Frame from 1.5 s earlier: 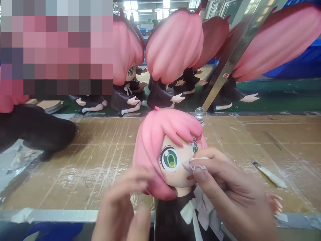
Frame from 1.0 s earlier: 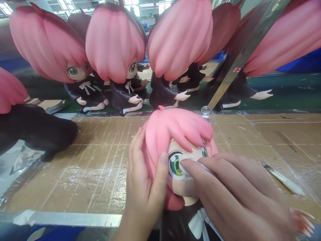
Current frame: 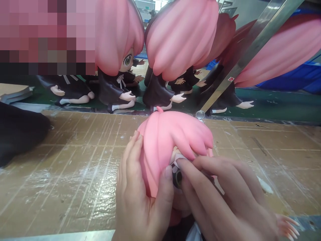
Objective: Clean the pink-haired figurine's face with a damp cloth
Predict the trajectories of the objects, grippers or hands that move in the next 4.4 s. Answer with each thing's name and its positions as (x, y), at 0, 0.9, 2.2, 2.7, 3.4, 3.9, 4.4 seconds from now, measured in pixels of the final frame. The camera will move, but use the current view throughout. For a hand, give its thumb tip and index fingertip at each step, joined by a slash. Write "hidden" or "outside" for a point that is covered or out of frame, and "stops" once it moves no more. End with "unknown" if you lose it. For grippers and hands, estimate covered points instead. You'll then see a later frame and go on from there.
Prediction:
paint-stained white cloth: (180, 161) (180, 161) (204, 220) (194, 191) (187, 169) (177, 156) (189, 177)
left hand: (166, 166)/(143, 134) (166, 167)/(140, 135) (188, 216)/(201, 218) unknown
right hand: (187, 175)/(184, 162) (185, 172)/(180, 168) unknown

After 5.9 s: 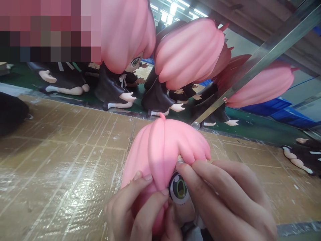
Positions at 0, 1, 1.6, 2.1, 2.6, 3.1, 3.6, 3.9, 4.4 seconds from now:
pink-haired figurine in black dress: (167, 182) (167, 183) (167, 183) (168, 186) (177, 205) (184, 212) (199, 228) hidden hidden
paint-stained white cloth: (182, 161) (180, 164) (210, 185) (178, 159) (266, 202) (253, 216) (286, 228) hidden hidden
left hand: (158, 196)/(162, 192) (156, 197)/(160, 194) (157, 196)/(163, 195) (159, 196)/(161, 193) (160, 201)/(167, 198) (167, 199)/(180, 184) (157, 235)/(185, 240) unknown
right hand: (186, 185)/(183, 168) (192, 178)/(185, 166) (189, 181)/(188, 168) (193, 186)/(186, 184) (290, 180)/(269, 162) (266, 163)/(254, 173) (292, 181)/(278, 202) unknown

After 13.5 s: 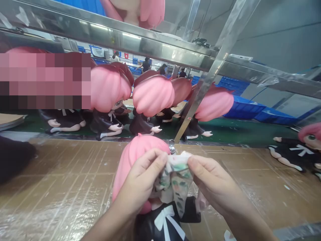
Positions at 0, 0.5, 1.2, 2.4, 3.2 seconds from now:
paint-stained white cloth: (175, 181) (175, 189) (182, 191) (185, 197) (200, 215)
left hand: (169, 153)/(169, 166) (179, 158)/(170, 165) (181, 154)/(172, 150) (175, 143)/(169, 145) (192, 177)/(199, 183)
right hand: (186, 159)/(171, 166) (185, 167)/(176, 175) (185, 183)/(168, 184) (193, 186)/(170, 176) (220, 186)/(185, 169)

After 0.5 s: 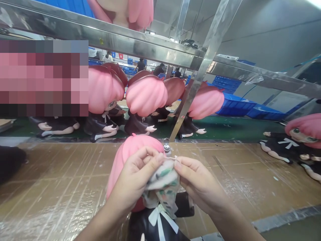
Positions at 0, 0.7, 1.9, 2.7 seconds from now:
paint-stained white cloth: (163, 184) (170, 186) (172, 191) (184, 206)
left hand: (167, 154)/(160, 163) (169, 151)/(161, 148) (163, 141)/(158, 143) (179, 172)/(185, 177)
right hand: (173, 163)/(165, 171) (172, 177)/(158, 181) (179, 180)/(160, 173) (202, 178)/(172, 164)

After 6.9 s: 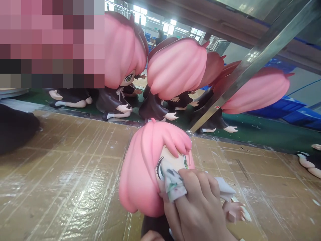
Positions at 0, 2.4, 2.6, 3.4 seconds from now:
paint-stained white cloth: (177, 185) hidden hidden (253, 204)

